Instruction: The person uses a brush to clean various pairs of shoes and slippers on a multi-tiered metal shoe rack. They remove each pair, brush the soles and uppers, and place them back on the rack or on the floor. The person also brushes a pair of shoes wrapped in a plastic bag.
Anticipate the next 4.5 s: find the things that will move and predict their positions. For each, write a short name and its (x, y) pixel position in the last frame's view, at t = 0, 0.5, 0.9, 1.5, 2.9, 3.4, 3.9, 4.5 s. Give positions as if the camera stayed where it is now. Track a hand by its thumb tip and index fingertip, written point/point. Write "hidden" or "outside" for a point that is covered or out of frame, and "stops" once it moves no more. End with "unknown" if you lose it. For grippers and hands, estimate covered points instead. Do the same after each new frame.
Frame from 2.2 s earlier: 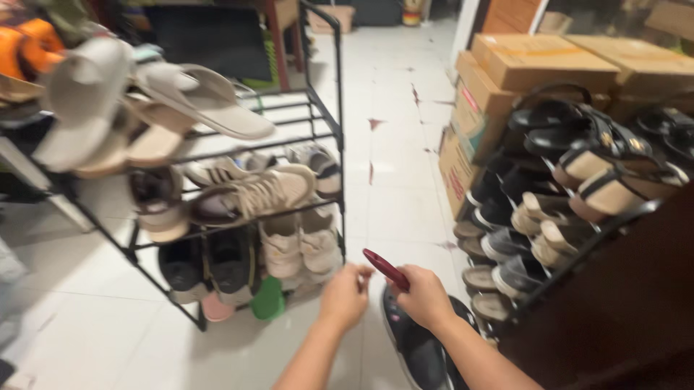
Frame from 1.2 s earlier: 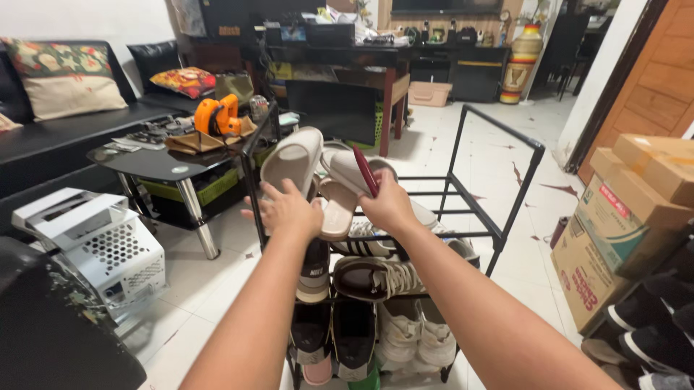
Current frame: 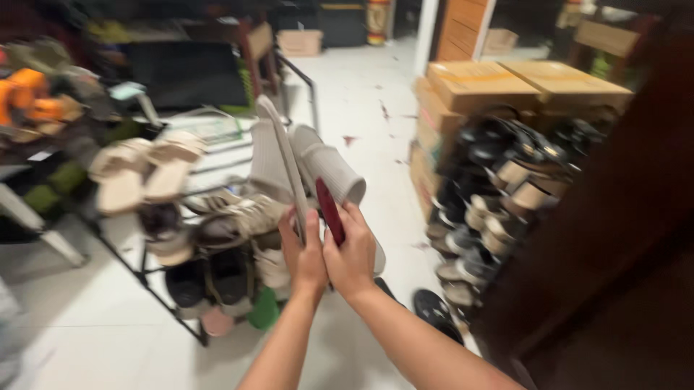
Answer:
red-handled brush: (333, 220) (421, 323) (425, 355) (378, 288) (223, 162) (407, 328) (410, 341) (315, 285)
grey ribbed slide: (278, 163) (377, 284) (384, 325) (335, 354) stops
grey ribbed slide: (336, 190) (441, 314) (442, 338) (419, 333) stops
beige flat sandal: (119, 175) (119, 175) (119, 175) (119, 175) (108, 159) (328, 286) (371, 332) (368, 349)
beige flat sandal: (171, 165) (171, 165) (171, 165) (171, 165) (176, 168) (366, 284) (401, 311) (393, 298)
left hand: (311, 211)/(294, 204) (411, 323)/(372, 312) (416, 358)/(378, 342) (320, 281)/(322, 270) (113, 193)/(109, 178) (361, 351)/(347, 329) (406, 376)/(397, 353) (250, 305)/(257, 293)
right hand: (331, 231)/(331, 204) (424, 333)/(420, 308) (434, 375)/(423, 345) (380, 298)/(369, 291) (187, 186)/(202, 170) (384, 331)/(390, 308) (408, 354)/(410, 327) (321, 294)/(307, 287)

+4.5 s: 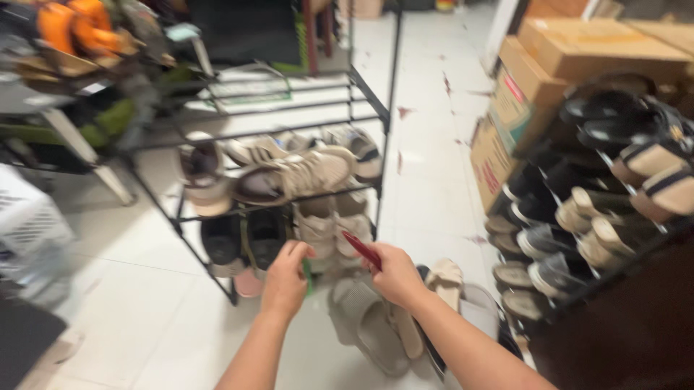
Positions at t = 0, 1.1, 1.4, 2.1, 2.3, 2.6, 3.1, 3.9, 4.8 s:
red-handled brush: (370, 256) (243, 195) (251, 194) (268, 212) (285, 217) (313, 191) (433, 290) (524, 332) (334, 172)
brown and cream Nike sneaker: (204, 173) (208, 166) (209, 175) (205, 184) (211, 199) (230, 223) (373, 280) (484, 303) hidden
brown and cream Nike sneaker: (295, 178) (312, 175) (309, 175) (301, 180) (301, 185) (300, 191) (404, 254) (538, 325) hidden
left hand: (299, 265)/(308, 254) (216, 208)/(204, 181) (208, 207)/(198, 183) (201, 192)/(163, 180) (208, 209)/(176, 189) (227, 259)/(201, 218) (401, 307)/(377, 270) (503, 377)/(516, 352) (290, 198)/(288, 182)
right hand: (375, 266)/(361, 256) (232, 214)/(247, 168) (236, 206)/(246, 170) (247, 215)/(255, 177) (263, 208)/(274, 191) (279, 194)/(311, 191) (427, 294)/(435, 283) (528, 352)/(528, 327) (343, 186)/(343, 165)

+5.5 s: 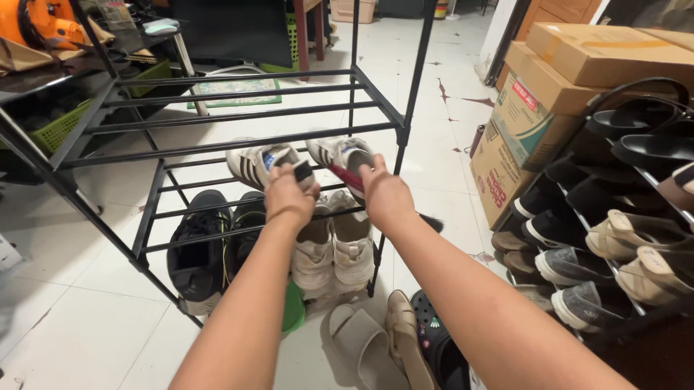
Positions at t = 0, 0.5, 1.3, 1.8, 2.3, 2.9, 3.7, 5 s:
red-handled brush: (363, 187) (434, 266) (447, 366) (420, 372) (292, 280) (266, 259) (263, 258) (305, 293)
white striped Adidas sneaker: (267, 167) (332, 214) (395, 353) (404, 363) stops
white striped Adidas sneaker: (345, 159) (375, 200) (444, 323) (434, 330) (433, 343) stops
black sneaker with yellow trim: (200, 249) (200, 249) (200, 249) (200, 249) (200, 249) (200, 230) (200, 277) (216, 272)
black sneaker with yellow trim: (247, 233) (247, 233) (247, 233) (247, 233) (247, 233) (257, 227) (255, 278) (276, 290)
left hand: (318, 188)/(294, 171) (386, 229)/(346, 224) outside/(401, 385) (361, 351)/(370, 338) (257, 287)/(242, 248) (255, 270)/(245, 249) (277, 332)/(256, 307) (249, 353)/(230, 311)
right hand: (375, 195)/(370, 177) (424, 273)/(426, 235) (462, 379)/(458, 357) (425, 385)/(416, 363) (309, 294)/(294, 266) (267, 273)/(276, 230) (258, 268)/(259, 238) (297, 315)/(314, 297)

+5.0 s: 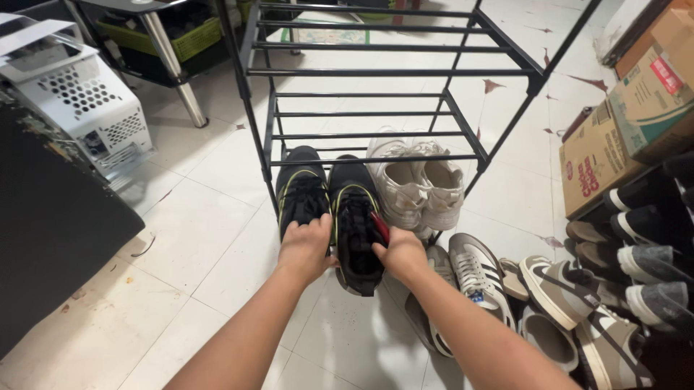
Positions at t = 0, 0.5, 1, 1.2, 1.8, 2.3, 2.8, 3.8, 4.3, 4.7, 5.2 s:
red-handled brush: (383, 231) (402, 218) (445, 222) (455, 255) (406, 285) (196, 358) (199, 365) (441, 205) (450, 214) (356, 224) outside
black sneaker with yellow trim: (303, 200) (304, 205) (330, 249) (347, 272) (302, 323) outside stops
black sneaker with yellow trim: (356, 224) (368, 252) (428, 290) (447, 317) (401, 337) (191, 388) outside stops
all-white sneaker: (397, 182) (397, 182) (397, 182) (397, 182) (397, 182) (397, 182) (397, 182) (403, 181) (395, 207) (291, 286) outside
all-white sneaker: (439, 186) (439, 186) (439, 186) (439, 186) (439, 186) (439, 186) (439, 186) (443, 178) (436, 194) (370, 267) outside
left hand: (336, 266)/(325, 230) (326, 257)/(335, 227) (361, 242)/(364, 229) (394, 274)/(394, 262) (330, 333)/(339, 321) outside outside (407, 225)/(409, 180) (389, 229)/(392, 208) (273, 296)/(288, 251) outside
right hand: (374, 246)/(388, 236) (391, 228)/(405, 234) (441, 241)/(456, 236) (458, 278)/(470, 275) (415, 307)/(427, 309) (199, 373)/(212, 365) (201, 374)/(199, 369) (446, 218)/(445, 192) (439, 213)/(439, 199) (356, 252)/(351, 230) outside

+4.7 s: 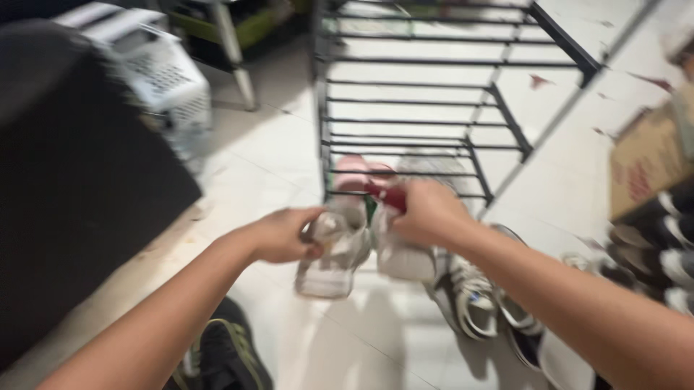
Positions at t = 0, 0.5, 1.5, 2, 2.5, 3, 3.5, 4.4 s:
red-handled brush: (394, 198) (185, 349) (374, 218) (431, 214) (424, 215) (416, 223) (418, 228) (421, 254)
all-white sneaker: (332, 249) (158, 353) (126, 328) stops
all-white sneaker: (403, 238) (199, 334) (172, 311) stops
pink slide: (381, 173) (381, 173) (381, 173) (381, 173) (381, 173) (383, 183) (375, 204) (392, 240)
left hand: (318, 253)/(332, 219) outside/(143, 369) (337, 230)/(333, 225) (381, 233)/(378, 214) (394, 209)/(379, 200) (386, 205)/(381, 204) (368, 219)/(362, 220) (379, 274)/(380, 267)
right hand: (393, 222)/(388, 204) (188, 361)/(179, 346) (351, 220)/(372, 228) (418, 211)/(417, 218) (414, 210)/(414, 218) (408, 213)/(406, 224) (410, 217)/(410, 232) (403, 253)/(406, 256)

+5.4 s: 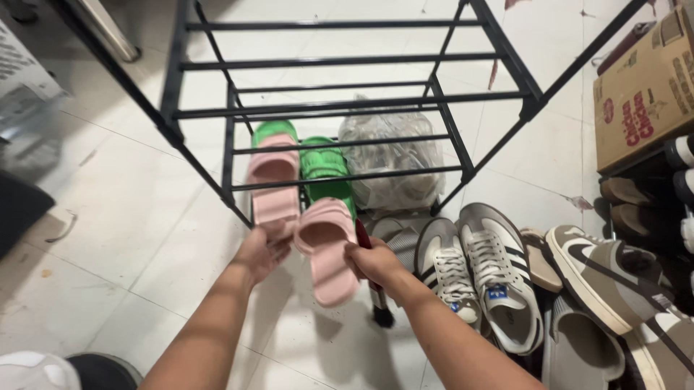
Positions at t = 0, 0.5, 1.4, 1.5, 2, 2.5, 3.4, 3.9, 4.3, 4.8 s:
red-handled brush: (372, 273) (369, 277) (367, 282) (368, 277) (366, 268) (355, 249) (418, 292) (306, 338) (359, 262) (395, 219)
pink slide: (329, 249) (335, 296) (292, 348) stops
pink slide: (274, 184) (242, 276) (208, 321) stops
green slide: (273, 134) (273, 134) (273, 134) (273, 134) (273, 134) (265, 166) (247, 279) (162, 334) (161, 313) (161, 313)
green slide: (325, 173) (325, 173) (325, 173) (325, 173) (325, 173) (323, 202) (335, 310) (258, 313) (274, 295) (274, 295)
left hand: (278, 225)/(288, 222) (224, 314)/(225, 300) (278, 244)/(266, 249) (288, 227)/(278, 229) (286, 207)/(273, 207) (279, 212)/(277, 222) (233, 339)/(234, 332) (185, 347)/(179, 343) (286, 262)/(276, 245) (321, 243)/(318, 209)
right hand: (350, 245)/(350, 258) (352, 293)/(358, 293) (349, 255)/(349, 259) (354, 247)/(355, 250) (350, 241)/(350, 230) (339, 246)/(348, 235) (389, 312)/(378, 290) (301, 360)/(295, 335) (353, 275)/(350, 267) (401, 206)/(381, 231)

